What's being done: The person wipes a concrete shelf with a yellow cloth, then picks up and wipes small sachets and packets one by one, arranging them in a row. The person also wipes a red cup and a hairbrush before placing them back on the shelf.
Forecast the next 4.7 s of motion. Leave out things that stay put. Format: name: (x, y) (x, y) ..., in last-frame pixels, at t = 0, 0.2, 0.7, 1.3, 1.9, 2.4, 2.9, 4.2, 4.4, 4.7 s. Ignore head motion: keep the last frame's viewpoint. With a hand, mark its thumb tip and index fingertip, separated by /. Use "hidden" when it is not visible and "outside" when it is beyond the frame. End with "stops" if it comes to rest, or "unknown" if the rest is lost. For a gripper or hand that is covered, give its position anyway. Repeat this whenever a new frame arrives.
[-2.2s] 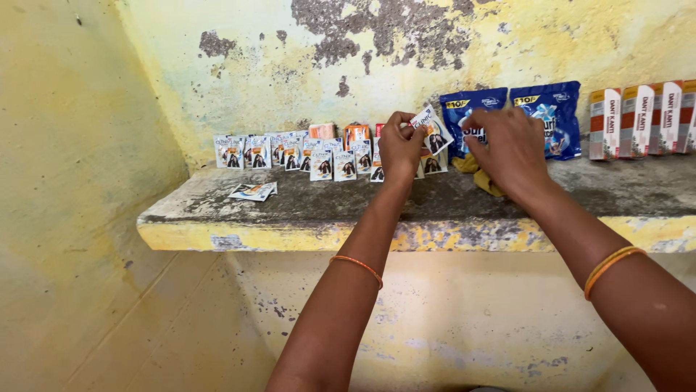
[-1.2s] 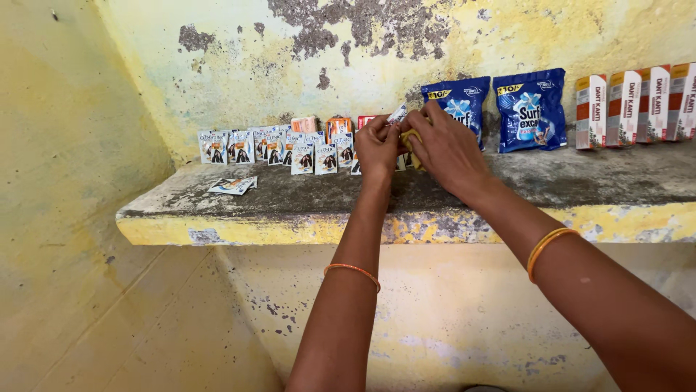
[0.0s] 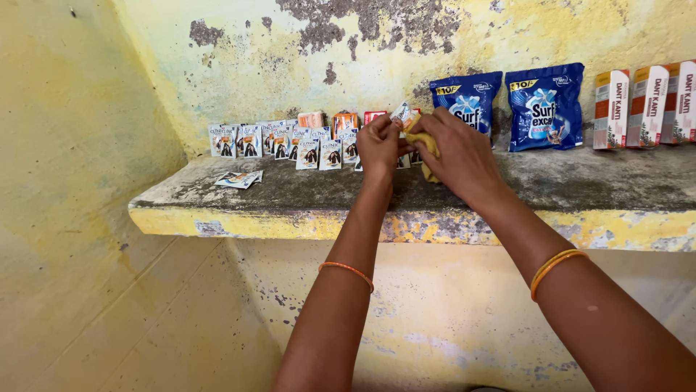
yellow cloth: (424, 146) (431, 133) (427, 132) (430, 130) (420, 146) (396, 126) (427, 151) (429, 142) (417, 138) (425, 136)
white shampoo sachet: (402, 114) (404, 117) (410, 125) (416, 134) (399, 114) (395, 116) (391, 117) (401, 133) (403, 136) (407, 142)
left hand: (398, 122)/(399, 115) (417, 133)/(424, 126) (414, 132)/(420, 123) (416, 130)/(419, 122) (393, 124)/(393, 116) (394, 124)/(401, 120) (372, 119)/(371, 112) (391, 122)/(402, 130) (400, 122)/(413, 128) (399, 123)/(411, 124)
right hand: (416, 146)/(421, 131) (417, 134)/(422, 121) (419, 132)/(420, 122) (423, 127)/(423, 117) (416, 152)/(416, 138) (408, 140)/(394, 111) (434, 136)/(427, 127) (419, 137)/(420, 121) (419, 139)/(405, 113) (425, 135)/(413, 118)

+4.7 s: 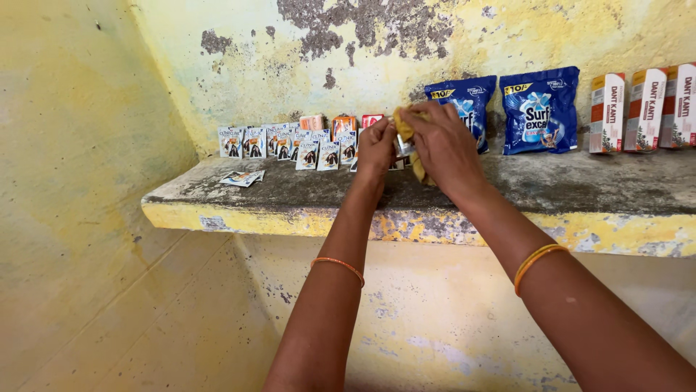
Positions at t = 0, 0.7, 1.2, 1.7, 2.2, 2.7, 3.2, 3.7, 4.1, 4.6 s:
yellow cloth: (410, 135) (412, 155) (426, 149) (432, 147) (441, 143) (425, 154) (487, 170) (562, 158) stops
white shampoo sachet: (401, 142) (396, 127) (400, 142) (404, 142) (411, 147) (394, 126) (397, 132) (406, 128) (397, 126) (410, 130)
left hand: (394, 124)/(406, 125) (385, 126)/(396, 131) (389, 128)/(401, 136) (393, 129)/(404, 132) (404, 133)/(414, 137) (386, 128)/(398, 129) (385, 124)/(386, 119) (401, 121)/(398, 124) (398, 117)/(403, 119) (407, 132)/(403, 127)
right hand: (413, 135)/(402, 118) (405, 150)/(398, 139) (409, 142)/(404, 132) (408, 140)/(404, 131) (413, 136)/(410, 128) (397, 154)/(391, 145) (451, 153)/(447, 149) (435, 150)/(445, 129) (395, 147)/(413, 133) (418, 138)/(421, 135)

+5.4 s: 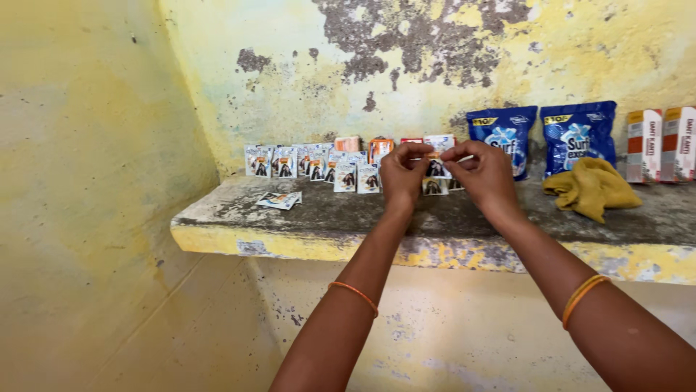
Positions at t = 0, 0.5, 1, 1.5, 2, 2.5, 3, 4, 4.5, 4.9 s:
white shampoo sachet: (437, 156) (317, 162) (311, 172) stops
white shampoo sachet: (277, 200) (277, 200) (277, 200) (277, 200) (277, 200) (277, 200) (277, 200) (269, 199) (327, 148) (432, 142)
left hand: (428, 158)/(428, 149) (313, 158)/(313, 152) (300, 180)/(310, 166) (307, 181)/(314, 169) (309, 182)/(314, 169) (310, 181)/(300, 164) (304, 180)/(294, 164) (238, 189)/(243, 176) (304, 141)/(313, 158) (422, 134)/(416, 143)
right hand: (447, 163)/(447, 157) (333, 173)/(321, 162) (335, 181)/(316, 173) (335, 186)/(317, 175) (338, 185)/(321, 174) (338, 185)/(318, 163) (338, 186)/(320, 160) (263, 201)/(266, 197) (321, 158)/(320, 151) (451, 154)/(454, 139)

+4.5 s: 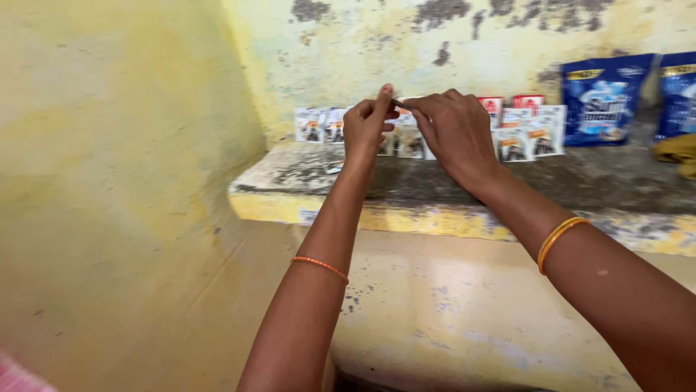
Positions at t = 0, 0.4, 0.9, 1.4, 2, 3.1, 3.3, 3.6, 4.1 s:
yellow cloth: (677, 152) (677, 152) (641, 156) (557, 92) (541, 124) (545, 129) (572, 102) (550, 119) (549, 109)
white shampoo sachet: (400, 105) (522, 97) (604, 126) (575, 133) (553, 96) (554, 101) (577, 128) (552, 112) hidden
left hand: (386, 93)/(393, 115) (526, 85)/(515, 96) (614, 113)/(607, 111) (583, 119)/(588, 109) (565, 107)/(559, 94) (564, 118)/(566, 97) (587, 119)/(582, 106) (587, 121)/(580, 102) (585, 114)/(588, 100)
right hand: (416, 112)/(413, 104) (582, 106)/(587, 87) (693, 158)/outside (638, 105)/(639, 68) (630, 155)/(623, 128) (657, 154)/(635, 119) (681, 129)/(671, 90) (650, 152)/(645, 107) (651, 143)/(644, 97)

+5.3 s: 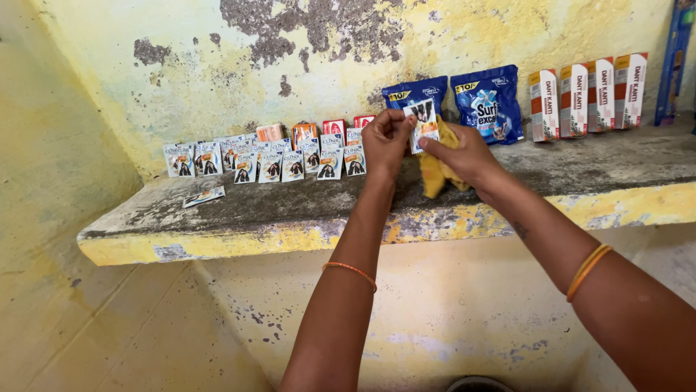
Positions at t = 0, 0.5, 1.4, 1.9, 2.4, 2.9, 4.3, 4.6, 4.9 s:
yellow cloth: (437, 163) (404, 124) (509, 159) stops
white shampoo sachet: (422, 124) (410, 127) (390, 131) (298, 132) (213, 153) (217, 170) (228, 167) stops
white shampoo sachet: (203, 196) (203, 196) (203, 196) (203, 196) (203, 196) (203, 196) (201, 200) (204, 187) (266, 145)
left hand: (414, 117)/(411, 120) (402, 130)/(403, 120) (379, 126)/(373, 124) (288, 135)/(290, 132) (204, 155)/(203, 151) (213, 174)/(210, 171) (217, 200)/(202, 196) (224, 192)/(213, 183) (283, 147)/(279, 146)
right hand: (419, 141)/(422, 142) (415, 151)/(402, 115) (400, 139)/(406, 116) (300, 120)/(302, 102) (217, 144)/(213, 138) (235, 166)/(211, 155) (226, 169)/(201, 161) (211, 173)/(202, 161) (283, 137)/(285, 132)

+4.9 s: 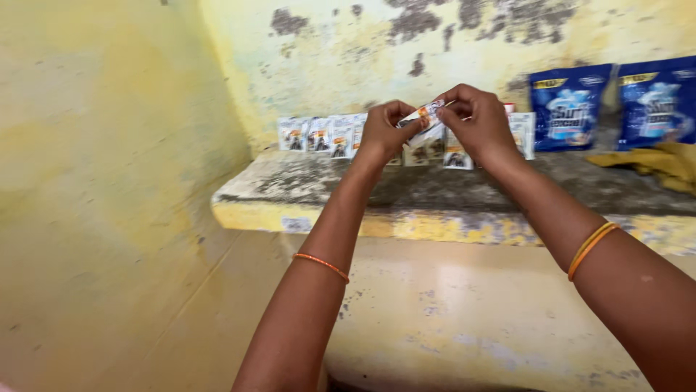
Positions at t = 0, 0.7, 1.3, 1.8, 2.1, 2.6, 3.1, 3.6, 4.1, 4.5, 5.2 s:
yellow cloth: (658, 163) (606, 163) (553, 109) (577, 115) (625, 105) (608, 124) (602, 122) (622, 149) (620, 134) (592, 132) (583, 106)
white shampoo sachet: (424, 122) (581, 118) (610, 100) (639, 82) (691, 132) (695, 142) outside outside outside outside (692, 125)
left hand: (422, 126)/(415, 125) (567, 126)/(571, 119) (599, 110)/(607, 100) (611, 107)/(620, 90) (661, 138)/(674, 114) (664, 136)/(679, 111) (681, 131)/(679, 105) outside outside (677, 102)/(683, 91) (650, 116)/(653, 105)
right hand: (437, 115)/(437, 109) (651, 166)/(630, 152) (621, 111)/(619, 83) (649, 133)/(649, 112) outside outside outside outside outside outside outside

